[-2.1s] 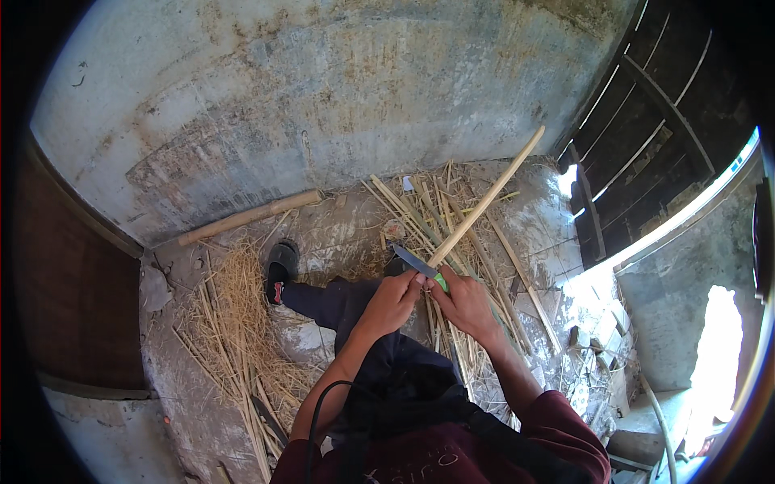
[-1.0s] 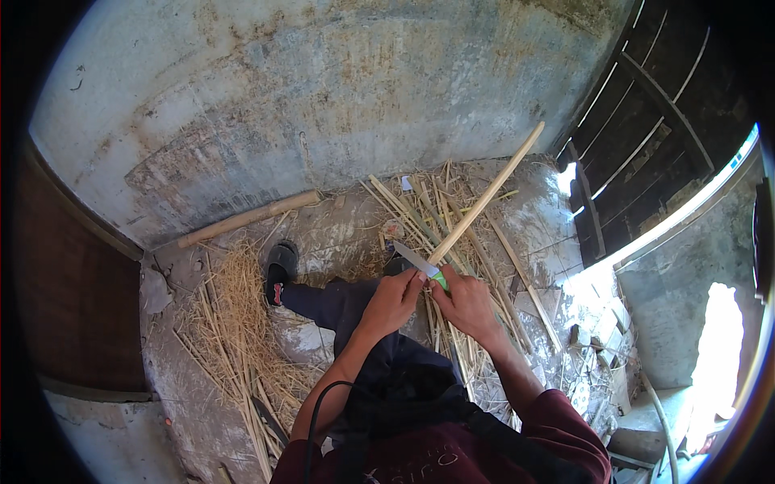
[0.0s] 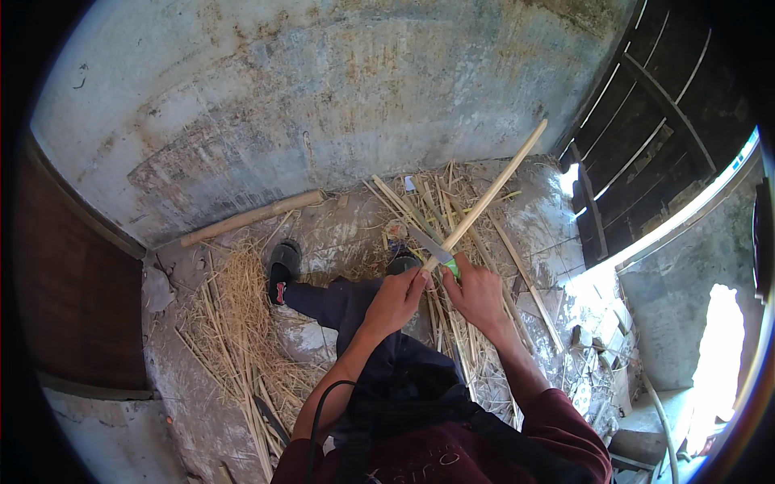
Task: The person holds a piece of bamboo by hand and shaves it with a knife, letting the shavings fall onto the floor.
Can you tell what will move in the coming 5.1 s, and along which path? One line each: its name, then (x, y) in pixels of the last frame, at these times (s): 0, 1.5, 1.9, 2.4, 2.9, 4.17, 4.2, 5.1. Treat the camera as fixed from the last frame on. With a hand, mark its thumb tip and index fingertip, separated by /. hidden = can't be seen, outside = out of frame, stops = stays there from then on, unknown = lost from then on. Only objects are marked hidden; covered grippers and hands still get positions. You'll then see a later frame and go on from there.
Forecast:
green-handled knife: (442, 255) (433, 271) (437, 270) (432, 261) (433, 258) (437, 263) (437, 263) (457, 255)
right hand: (448, 271)/(458, 268) (446, 283)/(452, 275) (445, 287)/(453, 276) (434, 277)/(445, 275) (435, 273)/(444, 273) (445, 278)/(446, 264) (447, 277)/(448, 264) (474, 265)/(472, 260)

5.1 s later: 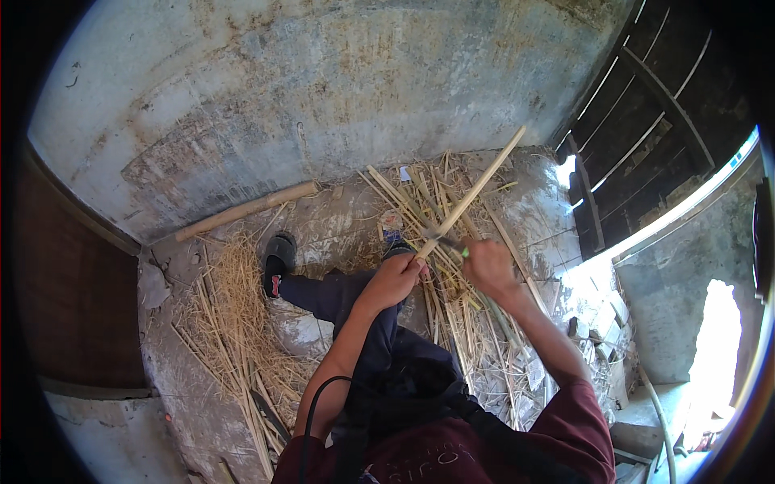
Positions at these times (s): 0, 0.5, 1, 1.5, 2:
green-handled knife: (454, 246) (453, 225) (447, 251) (462, 218) (436, 250)
right hand: (471, 256)/(469, 251) (473, 237)/(476, 235) (461, 263)/(457, 253) (469, 235)/(469, 229) (450, 261)/(449, 253)

